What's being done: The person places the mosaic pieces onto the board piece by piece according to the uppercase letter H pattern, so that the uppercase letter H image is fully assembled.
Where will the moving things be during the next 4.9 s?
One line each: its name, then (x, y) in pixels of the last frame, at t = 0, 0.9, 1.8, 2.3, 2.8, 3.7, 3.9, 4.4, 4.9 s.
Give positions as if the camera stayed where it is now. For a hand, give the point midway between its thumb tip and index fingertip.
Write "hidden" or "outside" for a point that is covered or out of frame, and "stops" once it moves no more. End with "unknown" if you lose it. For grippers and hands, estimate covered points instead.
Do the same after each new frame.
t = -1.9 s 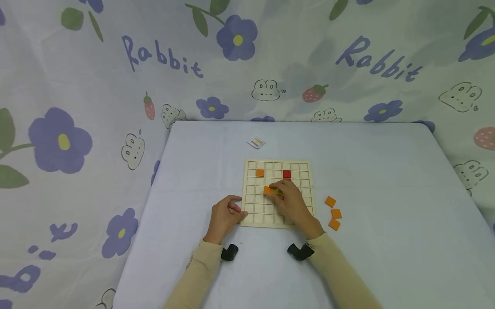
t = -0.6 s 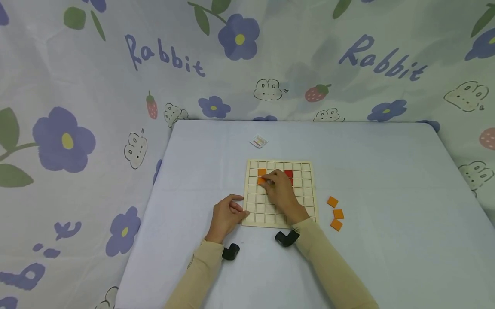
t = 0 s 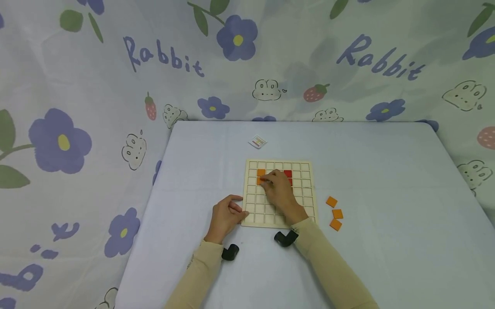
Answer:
orange square mosaic tile: (332, 202) (332, 202) (332, 202) (332, 202) (332, 202) (331, 202) (332, 202) (326, 202) (300, 201)
right hand: (256, 182) (266, 184) (297, 192) (317, 199) (330, 205) (332, 205) (332, 205) (324, 204) (297, 204)

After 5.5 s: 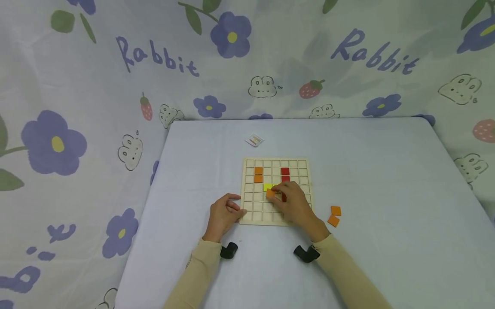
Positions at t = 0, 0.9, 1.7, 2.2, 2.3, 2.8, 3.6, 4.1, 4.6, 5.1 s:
orange square mosaic tile: (271, 195) (259, 188) stops
right hand: (266, 196) (254, 190) (253, 189) (254, 184) (256, 184) (274, 190) (321, 200) (335, 209) (336, 214) (334, 213)

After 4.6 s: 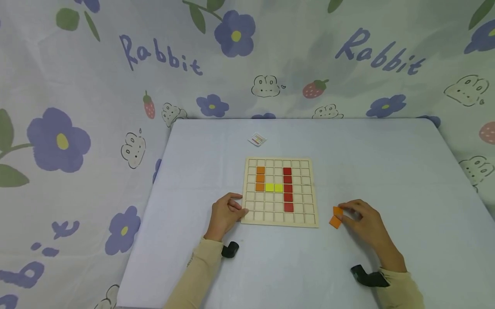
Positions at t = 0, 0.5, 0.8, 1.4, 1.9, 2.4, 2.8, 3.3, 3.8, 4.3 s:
orange square mosaic tile: (338, 211) (337, 209) (337, 209) (330, 203) (286, 201) (265, 201) (261, 196) stops
right hand: (338, 215) (336, 214) (335, 212) (326, 207) (281, 205) (260, 204) (256, 199) (255, 199) (254, 199) (260, 198)

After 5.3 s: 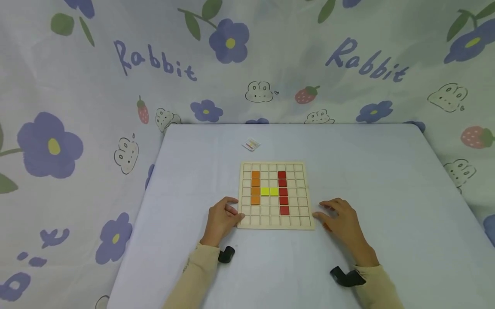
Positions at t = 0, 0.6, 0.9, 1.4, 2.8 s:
orange square mosaic tile: (327, 226) (327, 226) (328, 225) (329, 224) (281, 212)
right hand: (314, 212) (326, 227) (326, 228) (328, 229) (278, 216)

